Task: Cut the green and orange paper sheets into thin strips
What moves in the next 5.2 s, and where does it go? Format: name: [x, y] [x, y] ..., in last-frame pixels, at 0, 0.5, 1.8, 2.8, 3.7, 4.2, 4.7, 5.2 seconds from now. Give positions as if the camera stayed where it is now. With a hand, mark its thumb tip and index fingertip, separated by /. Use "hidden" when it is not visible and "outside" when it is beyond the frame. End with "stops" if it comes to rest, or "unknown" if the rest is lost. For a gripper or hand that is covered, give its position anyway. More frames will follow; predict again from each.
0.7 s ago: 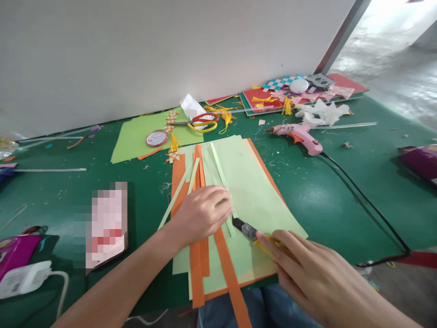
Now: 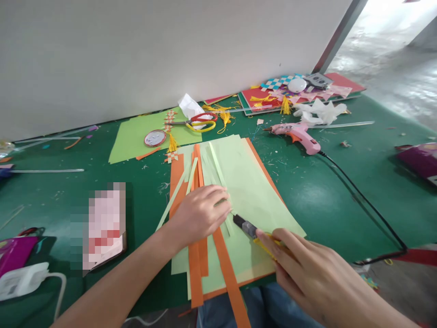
left hand: [229, 209]/[228, 209] [232, 210]/[228, 211] [232, 211]/[228, 211] [225, 221]/[228, 219] [219, 219]/[230, 219] [219, 219]/[229, 219] [218, 220]/[230, 220] [222, 222]/[233, 221]
right hand: [282, 262]/[258, 239] [283, 264]/[257, 241] [281, 264]/[256, 238] [279, 261]/[257, 237] [281, 259]/[257, 237] stops

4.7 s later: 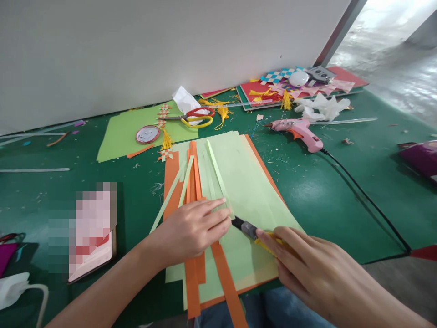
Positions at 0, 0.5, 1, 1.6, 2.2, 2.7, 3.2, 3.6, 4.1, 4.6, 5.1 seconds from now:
yellow utility knife: [272, 241] [272, 241] [272, 240] [273, 237] [277, 229] [277, 229] [277, 234] [272, 232] [269, 228] stops
left hand: [215, 224]/[228, 223] [220, 226]/[232, 224] [218, 224]/[232, 222] [214, 223]/[231, 221] [235, 223]/[229, 217] [234, 220]/[229, 218] [229, 218]/[233, 218] [228, 217]/[232, 219] [229, 225]/[234, 221] [229, 230]/[236, 219] [227, 232]/[235, 219]
right hand: [281, 258]/[258, 236] [282, 261]/[260, 240] [280, 261]/[259, 239] [283, 252]/[261, 232] [291, 246]/[271, 229] [291, 246]/[271, 231] [291, 253]/[268, 234] [284, 249]/[260, 231] [282, 242]/[260, 227] [282, 242]/[259, 226] [279, 240]/[260, 225]

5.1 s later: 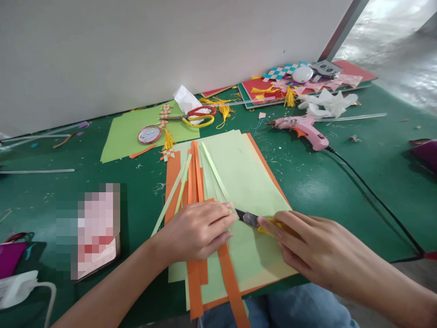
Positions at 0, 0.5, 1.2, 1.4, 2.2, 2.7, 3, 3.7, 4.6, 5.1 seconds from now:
yellow utility knife: [272, 227] [272, 225] [270, 220] [270, 218] [267, 215] [267, 214] [266, 214] [265, 212] [256, 200] [253, 196]
left hand: [230, 232]/[237, 220] [229, 234]/[237, 224] [229, 236]/[236, 226] [229, 236]/[236, 225] [234, 228]/[237, 217] [223, 215]/[226, 202] [222, 226]/[229, 212] [224, 235]/[233, 214] stops
right hand: [283, 241]/[263, 225] [282, 239]/[264, 225] [281, 232]/[262, 218] [279, 231]/[261, 217] [275, 225]/[255, 210] [277, 224]/[256, 211] [277, 225]/[256, 211] [274, 222]/[254, 210] [264, 208]/[247, 196] [262, 203]/[245, 192]

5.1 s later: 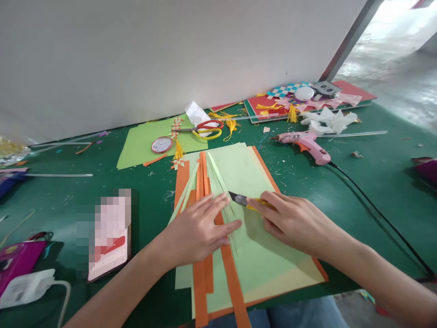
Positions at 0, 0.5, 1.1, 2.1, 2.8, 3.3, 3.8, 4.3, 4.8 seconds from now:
yellow utility knife: [259, 206] [272, 224] [271, 223] [268, 217] [267, 214] [271, 226] [269, 225] [266, 216] [262, 209]
thin light green paper strip: [224, 193] [233, 203] [233, 203] [233, 201] [233, 202] [234, 210] stops
wide orange paper strip: [229, 262] [229, 262] [229, 262] [229, 262] [229, 262] [211, 272] stops
left hand: [229, 240]/[239, 222] [247, 259]/[247, 231] [243, 240]/[238, 212] [236, 256]/[240, 222] [239, 263]/[240, 222] [247, 232]/[238, 218] [247, 232]/[234, 213] stops
right hand: [267, 214]/[251, 202] [280, 234]/[262, 221] [281, 234]/[262, 219] [277, 227]/[258, 214] [275, 225]/[257, 211] [281, 238]/[261, 222] [279, 236]/[260, 221] [276, 228]/[257, 214] [270, 219]/[255, 207]

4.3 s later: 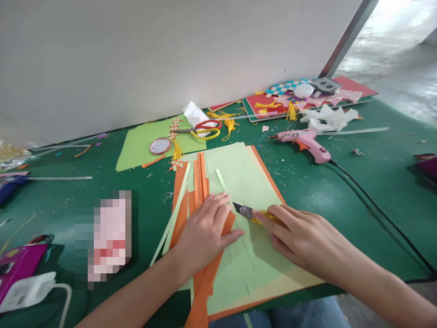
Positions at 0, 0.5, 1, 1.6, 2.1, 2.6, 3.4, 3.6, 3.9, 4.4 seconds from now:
yellow utility knife: [265, 217] [261, 210] [259, 205] [265, 217] [262, 212] [259, 205] [257, 197] [255, 194] [253, 190] [256, 177]
thin light green paper strip: [232, 210] [232, 210] [232, 210] [237, 236] stops
left hand: [246, 232]/[233, 213] [247, 233]/[233, 216] [247, 233]/[232, 215] [247, 232]/[234, 210] [246, 232]/[232, 209] [247, 232]/[230, 210] [244, 229]/[227, 205] stops
right hand: [275, 228]/[256, 214] [268, 219]/[254, 207] [266, 213]/[251, 203] [273, 228]/[256, 214] [270, 222]/[254, 209] [264, 212]/[250, 200] [262, 205]/[247, 192] [259, 201]/[246, 189] [257, 196]/[244, 185] [257, 189]/[246, 173]

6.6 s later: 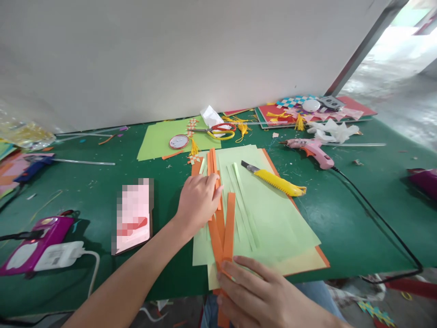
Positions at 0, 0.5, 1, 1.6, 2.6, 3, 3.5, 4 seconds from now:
thin light green paper strip: [245, 202] [245, 202] [245, 202] [245, 202] [242, 178] [262, 175] [254, 186] [257, 185]
wide orange paper strip: [228, 252] [230, 247] [238, 218] [227, 206] stops
thin orange paper strip: [216, 180] [220, 173] [202, 157] [186, 156] [200, 168] [215, 168] [224, 162] [264, 172]
thin orange paper strip: [211, 180] [211, 180] [211, 180] [211, 180] [231, 170] [235, 176] stops
left hand: [220, 187]/[220, 182] [221, 188]/[222, 181] [205, 166]/[200, 161] [188, 159]/[182, 157] [199, 163]/[194, 160] [215, 173]/[209, 165] [223, 180]/[215, 174] [228, 188]/[224, 188]
right hand: [228, 307]/[223, 296] [227, 297]/[224, 290] [250, 253]/[229, 238] [234, 216]/[226, 213] [248, 183]/[241, 187] [273, 181]/[264, 186] [260, 185]/[250, 183] [259, 173]/[270, 193]

